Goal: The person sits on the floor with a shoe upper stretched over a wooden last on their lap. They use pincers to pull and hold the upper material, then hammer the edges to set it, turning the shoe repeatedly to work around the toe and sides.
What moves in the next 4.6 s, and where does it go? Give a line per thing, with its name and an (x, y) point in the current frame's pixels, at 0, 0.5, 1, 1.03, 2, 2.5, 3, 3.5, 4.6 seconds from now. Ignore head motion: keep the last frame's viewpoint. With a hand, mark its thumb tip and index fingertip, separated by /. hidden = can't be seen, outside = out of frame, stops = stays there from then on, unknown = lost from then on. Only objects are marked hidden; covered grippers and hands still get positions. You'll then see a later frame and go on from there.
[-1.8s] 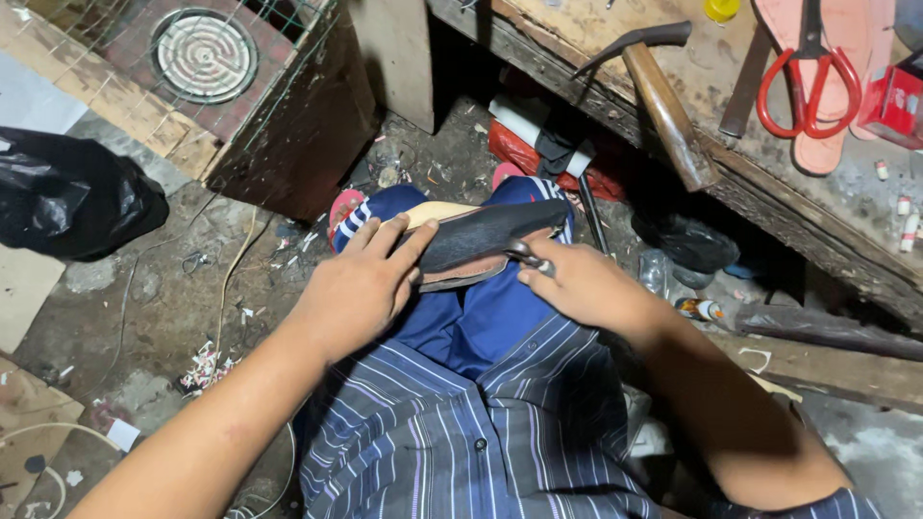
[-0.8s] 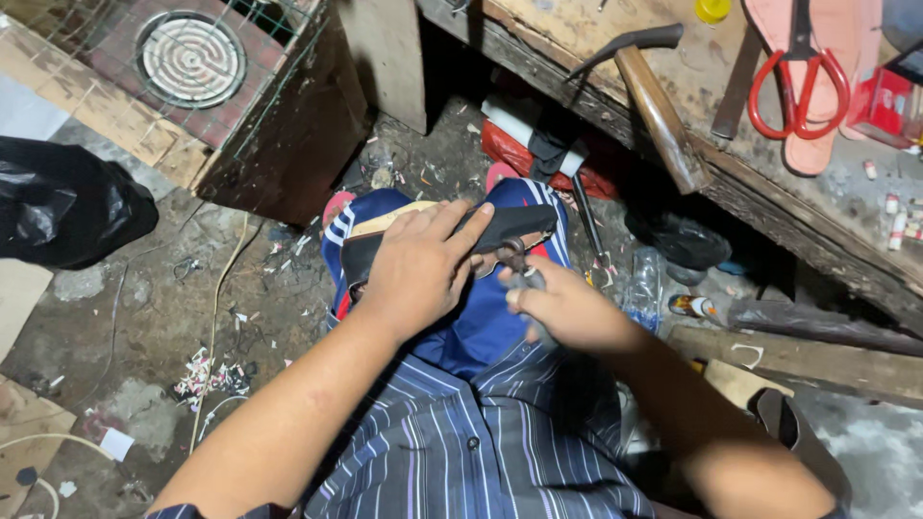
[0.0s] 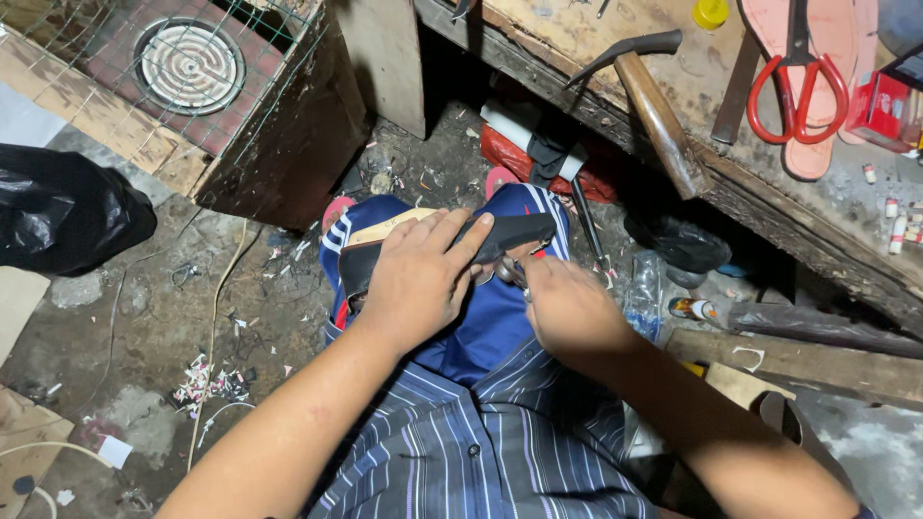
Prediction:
black shoe upper on wooden last: (456, 245) (456, 252) (456, 245) (455, 245) (458, 249) (457, 254) (460, 249) (477, 261) (451, 249)
metal pincers with grey handles: (531, 288) (525, 305) (530, 292) (529, 291) (528, 315) (541, 305) (554, 361) (554, 361) (543, 350)
cobbler's hammer with wooden handle: (653, 107) (653, 107) (653, 107) (653, 107) (653, 107) (653, 107) (656, 108) (639, 239) (738, 113)
left hand: (478, 272)/(487, 215) (471, 280)/(484, 221) (487, 257)/(487, 213) (487, 257)/(487, 213) (499, 263)/(492, 219) (507, 269)/(483, 241) (505, 276)/(486, 227) (489, 267)/(490, 212) (417, 287)/(413, 233)
right hand: (530, 301)/(528, 265) (537, 314)/(540, 307) (537, 304)/(540, 284) (532, 309)/(534, 292) (521, 320)/(510, 305) (532, 322)/(536, 274) (633, 172)/(683, 115) (609, 286)/(610, 268) (528, 386)/(537, 329)

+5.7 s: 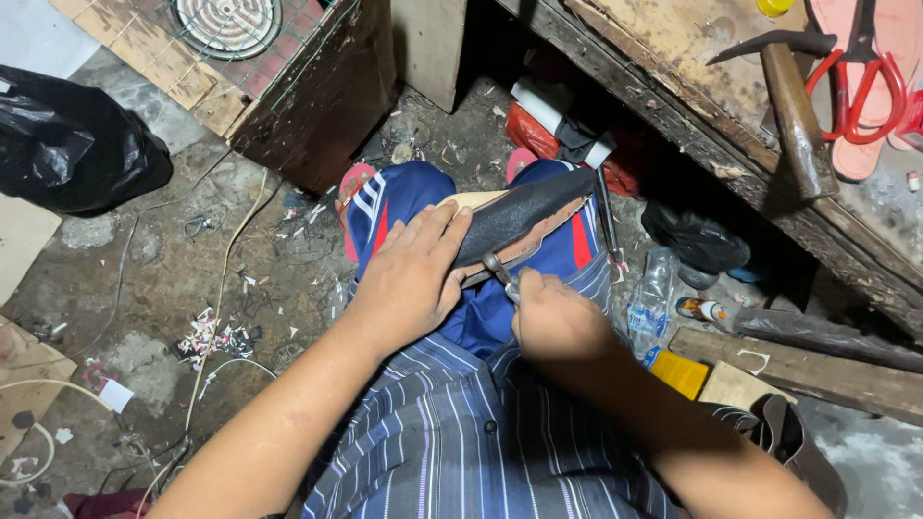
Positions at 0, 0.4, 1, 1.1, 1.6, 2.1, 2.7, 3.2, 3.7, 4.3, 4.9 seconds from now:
metal pincers with grey handles: (515, 293) (515, 297) (528, 291) (531, 293) (540, 285) (550, 273) (558, 271) (579, 346) (587, 310) stops
cobbler's hammer with wooden handle: (793, 104) (793, 104) (793, 104) (793, 104) (793, 104) (793, 104) (793, 104) (793, 104) (798, 108) (587, 249) (559, 248)
left hand: (456, 279)/(463, 211) (475, 260)/(473, 203) (477, 269)/(482, 202) (481, 268)/(484, 201) (490, 258)/(481, 191) (503, 246)/(487, 186) (508, 244)/(490, 195) (523, 231)/(500, 189) (510, 250)/(491, 198) (499, 256)/(497, 196) (462, 253)/(483, 210)
right hand: (525, 305)/(532, 295) (523, 315)/(530, 298) (546, 302)/(544, 256) (546, 305)/(546, 264) (560, 295)/(561, 249) (567, 282)/(568, 236) (573, 278)/(575, 234) (583, 366)/(580, 306) (787, 169)/(823, 146) (569, 268)/(589, 231) (540, 277)/(562, 259)

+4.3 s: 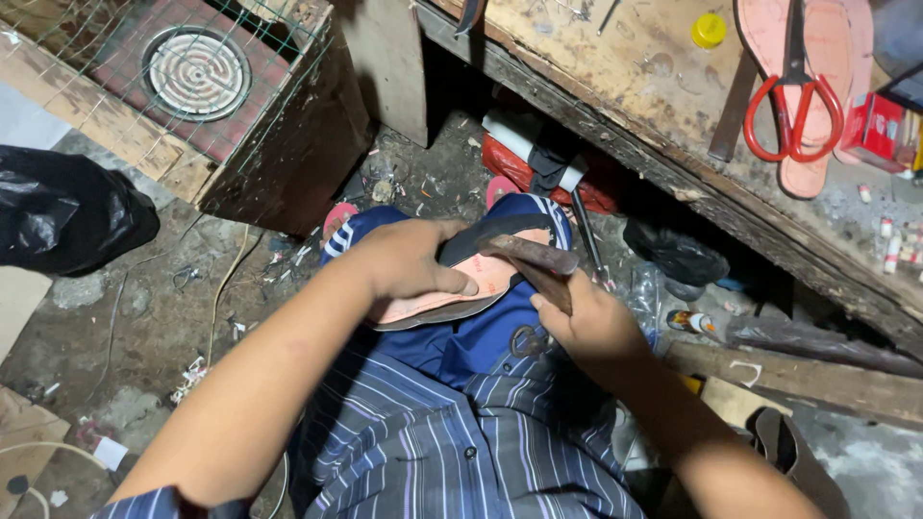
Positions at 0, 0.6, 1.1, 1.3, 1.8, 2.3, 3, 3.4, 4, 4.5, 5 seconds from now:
black shoe upper on wooden last: (461, 270) (458, 269) (456, 269) (455, 271) (448, 276) (460, 270) (461, 267) (454, 272) (463, 277) (470, 256) (458, 233)
cobbler's hammer with wooden handle: (548, 285) (520, 288) (521, 277) (531, 285) (551, 292) (489, 296) (594, 256) (527, 268) (697, 121) (730, 133) (730, 133)
left hand: (467, 296)/(463, 235) (430, 297)/(446, 252) (430, 301)/(442, 264) (433, 301)/(441, 270) (412, 294)/(406, 253) (405, 296)/(400, 260) (408, 280)/(404, 247) (400, 291)/(404, 249) (398, 328)/(391, 266) (393, 297)/(400, 243) (460, 253)/(469, 203)
right hand: (537, 303)/(555, 263) (509, 314)/(530, 294) (525, 326)/(553, 302) (534, 317)/(548, 287) (520, 307)/(534, 257) (504, 340)/(524, 319) (569, 286)/(569, 272) (541, 306)/(550, 269) (697, 174)/(728, 126) (533, 299)/(535, 238) (537, 390)/(548, 335)

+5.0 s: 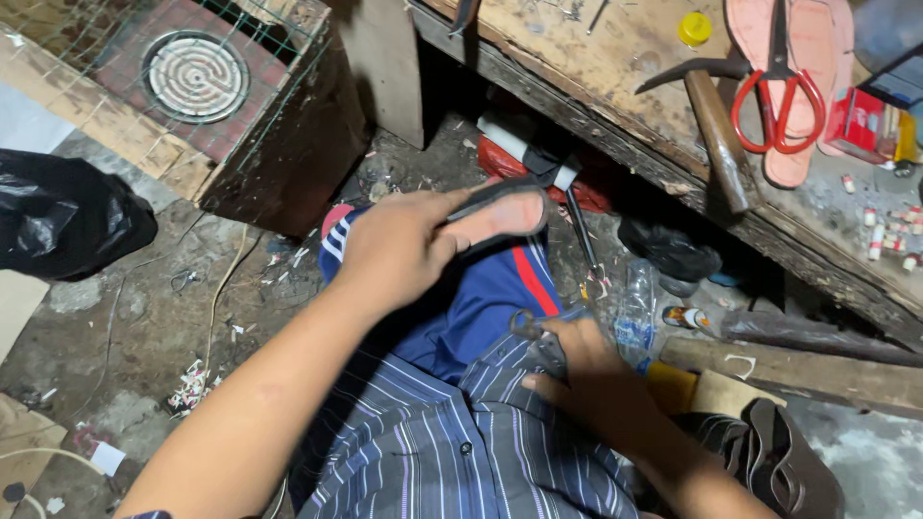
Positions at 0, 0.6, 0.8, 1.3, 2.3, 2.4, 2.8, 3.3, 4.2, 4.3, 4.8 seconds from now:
black shoe upper on wooden last: (454, 226) (457, 250) (451, 251) (456, 245) (456, 237) (455, 238) (428, 245) (423, 258) stops
metal pincers with grey handles: (555, 337) (540, 294) (534, 294) (522, 292) (505, 280) (508, 279) (481, 318) (459, 333) (449, 323) (449, 318) (455, 313)
left hand: (457, 246)/(465, 197) (479, 267)/(487, 224) (475, 273)/(484, 230) (480, 271)/(476, 220) (477, 245)/(470, 204) (469, 252)/(463, 218) (408, 293)/(382, 243) (392, 322)/(408, 259) (405, 330)/(412, 268) (403, 307)/(414, 261) (407, 286)/(401, 245)
right hand: (534, 381)/(544, 327) (530, 308)/(537, 272) (524, 305)/(534, 280) (522, 305)/(538, 294) (502, 287)/(516, 269) (505, 288)/(517, 272) (471, 326)/(458, 303) (458, 350)/(453, 307) (449, 336)/(452, 324) (450, 333)/(455, 319) (456, 323)/(458, 310)

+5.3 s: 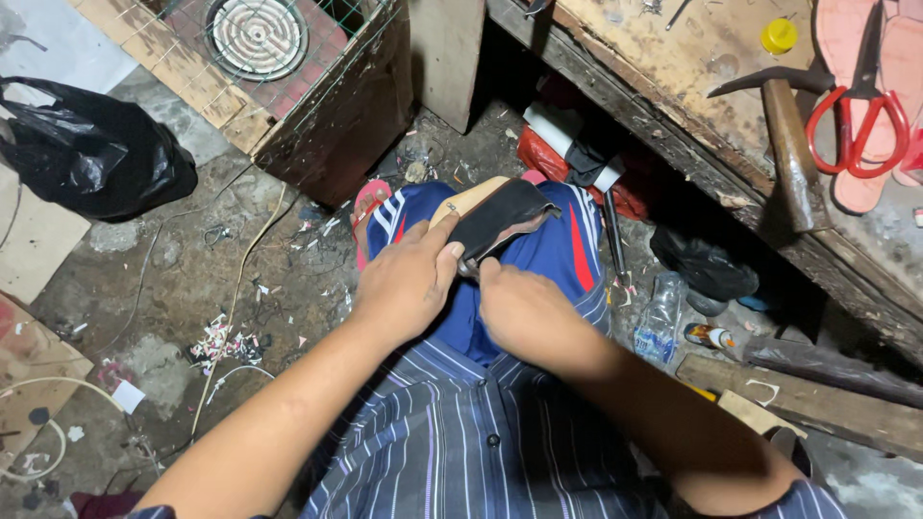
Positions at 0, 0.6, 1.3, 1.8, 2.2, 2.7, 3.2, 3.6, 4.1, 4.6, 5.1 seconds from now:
black shoe upper on wooden last: (473, 231) (476, 231) (475, 232) (470, 235) (468, 248) (469, 246) (471, 248) (474, 249) (464, 227) (465, 226) (479, 197)
metal pincers with grey handles: (489, 287) (522, 304) (576, 358) stops
cobbler's hammer with wooden handle: (789, 138) (789, 138) (789, 138) (781, 138) (603, 256) (523, 266) (528, 262) (560, 299) (542, 225) (550, 231) (806, 141)
left hand: (453, 250)/(449, 216) (465, 251)/(460, 207) (494, 229)/(479, 180) (441, 301)/(409, 243) (439, 282)/(435, 260) (443, 287)/(435, 258) (449, 290)/(443, 259) (449, 291)/(447, 263) (433, 271)/(425, 214) (434, 272)/(424, 216) (466, 252)/(454, 169)
right hand: (490, 295)/(497, 284) (527, 320)/(521, 283) (601, 309)/(605, 262) (750, 177)/(799, 150) (580, 296)/(590, 269) (521, 297)/(539, 282) (522, 302)/(544, 289) (498, 316)/(499, 268) (550, 283)/(570, 215) (564, 276)/(575, 215) (788, 179)/(829, 127)

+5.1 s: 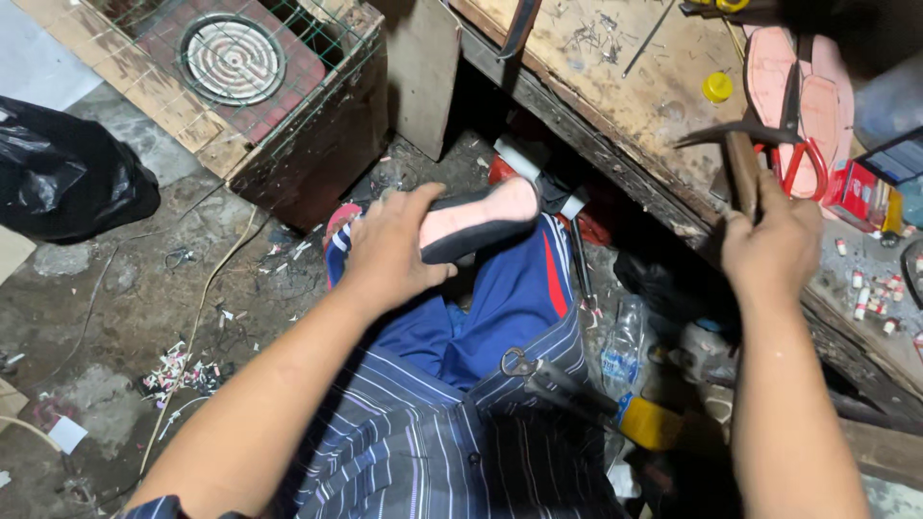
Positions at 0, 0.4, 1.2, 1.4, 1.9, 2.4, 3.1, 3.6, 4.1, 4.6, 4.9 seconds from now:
black shoe upper on wooden last: (454, 223) (418, 276) (414, 266) (407, 263) (441, 292) (439, 297) (374, 305) (320, 222) (332, 228) (345, 241) (349, 244)
metal pincers with grey handles: (554, 382) (554, 382) (566, 400) (566, 400) (564, 408) (564, 408) (498, 364) (594, 351) (374, 301) (382, 319) (394, 327)
left hand: (441, 277)/(430, 197) (378, 228)/(451, 246) (365, 217)/(439, 230) (361, 223)/(431, 229) (442, 308)/(450, 254) (467, 329)/(439, 269) (336, 181)/(382, 210) (235, 117)/(287, 132) (309, 143)/(330, 157) (338, 153)/(351, 173) (348, 162)/(356, 181)
right hand: (732, 211)/(763, 167) (588, 317)/(591, 306) (577, 403)/(575, 395) (578, 410)/(578, 403) (516, 341)/(523, 280) (480, 270)/(468, 242) (482, 381)/(483, 335) (580, 378)/(584, 349) (387, 330)/(351, 289) (403, 312)/(339, 320) (409, 321)/(348, 326)

